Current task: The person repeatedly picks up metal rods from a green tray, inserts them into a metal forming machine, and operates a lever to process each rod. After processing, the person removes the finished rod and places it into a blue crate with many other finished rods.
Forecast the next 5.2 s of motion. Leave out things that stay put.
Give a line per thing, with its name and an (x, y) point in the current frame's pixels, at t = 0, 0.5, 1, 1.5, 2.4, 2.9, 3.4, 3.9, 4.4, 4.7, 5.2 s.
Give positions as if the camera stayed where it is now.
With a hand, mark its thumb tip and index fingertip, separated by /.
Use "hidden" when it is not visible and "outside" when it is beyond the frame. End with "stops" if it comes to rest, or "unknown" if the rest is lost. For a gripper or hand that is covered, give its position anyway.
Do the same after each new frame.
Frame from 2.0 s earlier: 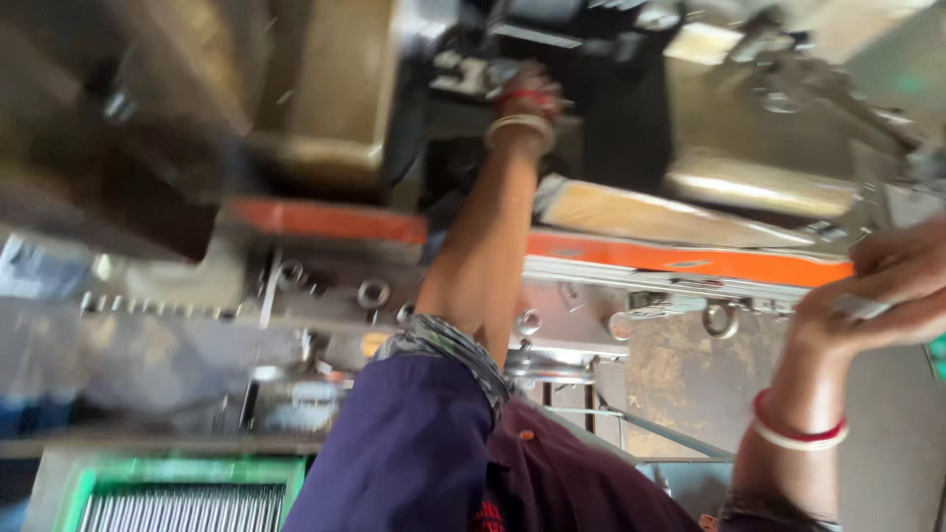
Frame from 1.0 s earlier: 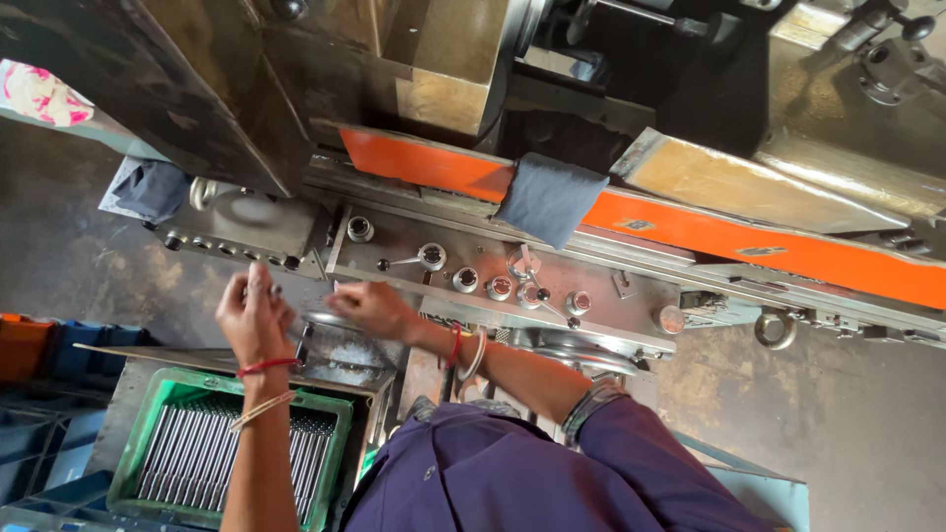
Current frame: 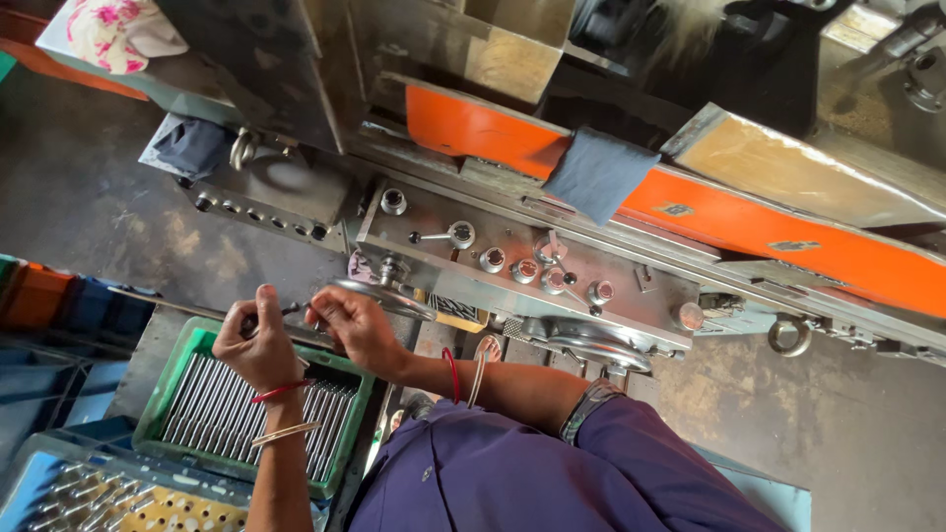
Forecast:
steel rod: (293, 352) (276, 423) (198, 442) outside hidden hidden hidden hidden hidden hidden hidden
steel rod: hidden hidden hidden outside (191, 474) (229, 441) (249, 409) (294, 421) (261, 465) (270, 455) (249, 488)
metal driving dog clamp: (254, 324) (245, 362) (147, 448) outside outside (200, 450) (237, 408) (281, 408) (208, 483) (197, 391) (200, 448)
small metal clamp key: (296, 307) (265, 355) (231, 430) (211, 440) (169, 462) (245, 425) (342, 408) (322, 415) (288, 461) (293, 377) (470, 397)
left hand: (265, 288)/(278, 311) (242, 337)/(248, 359) (128, 429)/(158, 430) outside (109, 527)/(117, 529) (169, 443)/(193, 438) (244, 384)/(242, 378) (287, 385)/(311, 401) (224, 450)/(259, 457) (167, 385)/(196, 390) (188, 438)/(195, 434)
right hand: (315, 302)/(307, 323) (277, 356)/(283, 355) (246, 433)/(242, 431) (279, 510)/(276, 499) (202, 484)/(180, 472) (257, 439)/(283, 421) (344, 428)/(344, 405) (353, 410)/(337, 404) (292, 468)/(347, 454) (320, 392)/(359, 398) (581, 407)/(595, 435)

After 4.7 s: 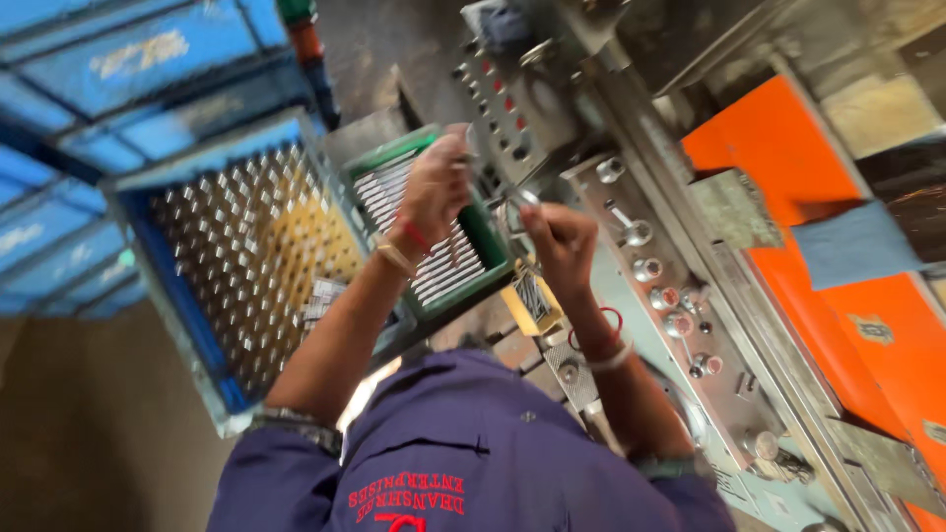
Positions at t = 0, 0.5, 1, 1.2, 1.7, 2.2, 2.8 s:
steel rod: (454, 239) (376, 264) (413, 238) (416, 208) (678, 72) (920, 207) hidden
metal driving dog clamp: (460, 158) (374, 211) (417, 204) (417, 195) (683, 67) hidden hidden
small metal clamp key: (526, 198) (575, 335) (607, 424) (609, 442) hidden hidden hidden
left hand: (453, 138)/(458, 158) (375, 198)/(378, 200) (433, 196)/(436, 199) (435, 191)/(439, 196) (706, 84)/(707, 89) outside outside
right hand: (535, 222)/(547, 251) (618, 432)/(609, 464) (600, 418)/(602, 436) (598, 431)/(600, 447) (901, 521)/(895, 517) outside outside

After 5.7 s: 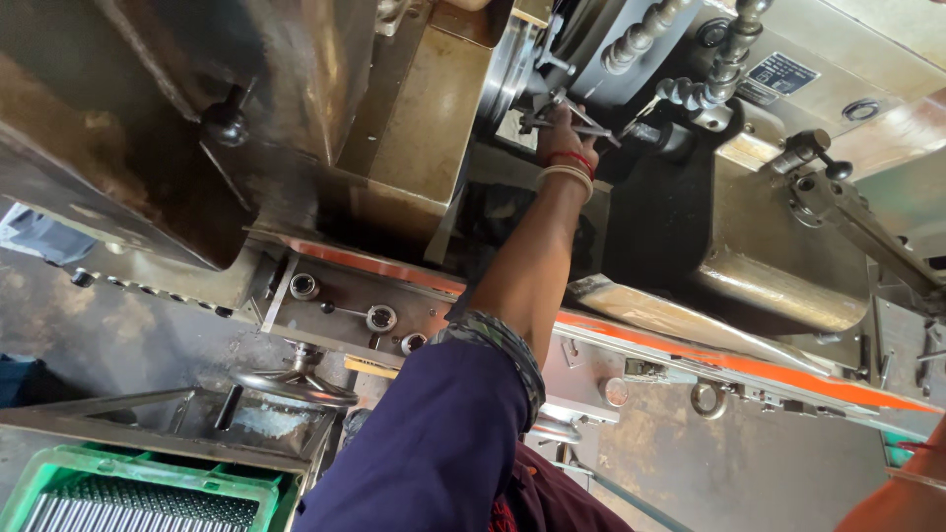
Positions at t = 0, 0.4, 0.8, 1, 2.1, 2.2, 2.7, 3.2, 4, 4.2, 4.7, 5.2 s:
steel rod: (585, 121) (566, 124) (569, 128) (567, 126) (617, 215) (552, 151) (140, 436) outside outside hidden hidden hidden
steel rod: (569, 129) (603, 118) (592, 114) (597, 115) hidden hidden hidden hidden hidden hidden hidden hidden
metal driving dog clamp: (535, 121) (560, 100) (553, 101) (554, 100) hidden hidden hidden hidden hidden hidden hidden hidden
metal driving dog clamp: (559, 100) (531, 126) (535, 134) (534, 132) (601, 136) (546, 146) (67, 423) outside hidden hidden hidden hidden
left hand: (559, 92)/(559, 90) (559, 95)/(558, 87) (550, 92)/(565, 85) (549, 91)/(557, 85) (666, 122)/(650, 128) (599, 161)/(556, 143) (85, 380)/(103, 386) (18, 496)/(51, 505) outside outside outside outside

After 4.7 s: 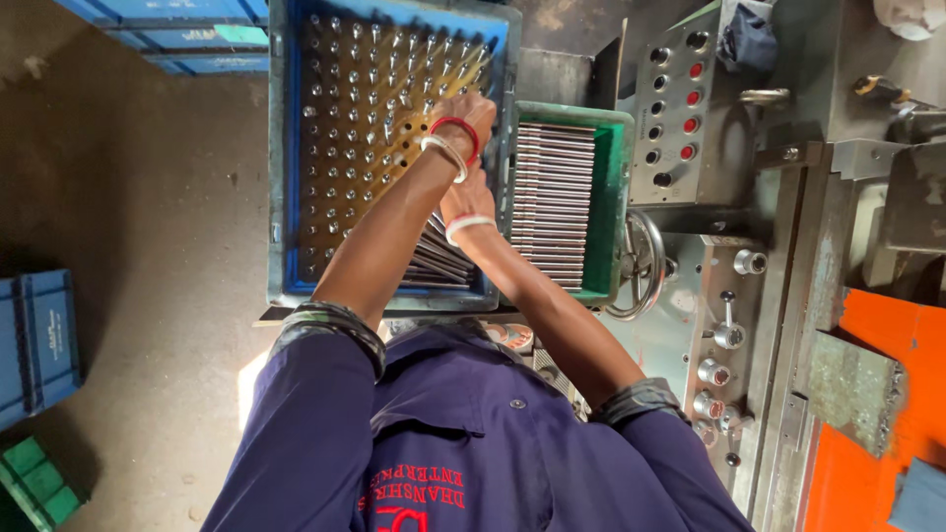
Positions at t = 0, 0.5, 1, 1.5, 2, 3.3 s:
steel rod: hidden hidden (440, 183) (520, 191) (593, 244) (651, 278)
metal driving dog clamp: hidden hidden (460, 98) (471, 142) (580, 208) (654, 268)
left hand: (483, 122)/(482, 119) (508, 85)/(493, 78) (474, 104)/(457, 91) (496, 153)/(488, 164) (581, 194)/(582, 209) (696, 285)/(666, 297)
right hand: (437, 176)/(441, 155) (439, 157)/(443, 158) (425, 215)/(422, 211) (544, 192)/(545, 186) (604, 266)/(613, 271) (649, 341)/(630, 377)

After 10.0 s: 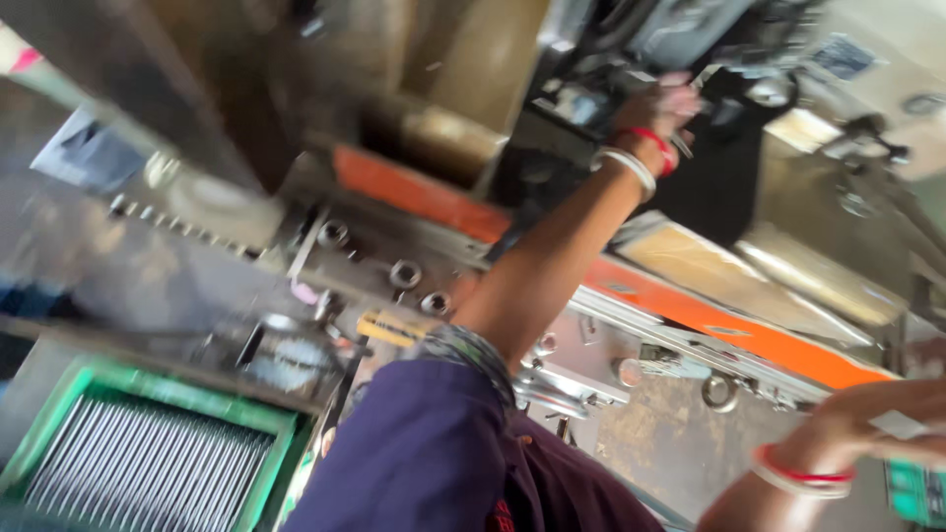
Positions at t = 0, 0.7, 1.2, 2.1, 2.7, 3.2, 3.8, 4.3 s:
steel rod: (677, 140) (198, 346) (125, 420) outside hidden hidden hidden hidden
metal driving dog clamp: hidden (149, 285) (71, 407) outside hidden hidden hidden hidden
small metal clamp key: hidden hidden (106, 392) outside hidden hidden outside hidden
ball-tipped control lever: (372, 263) (371, 273) (361, 280) stops
left hand: (682, 74)/(694, 63) (159, 254)/(172, 260) (53, 376)/(90, 390) outside outside outside outside (51, 516)/(62, 511)

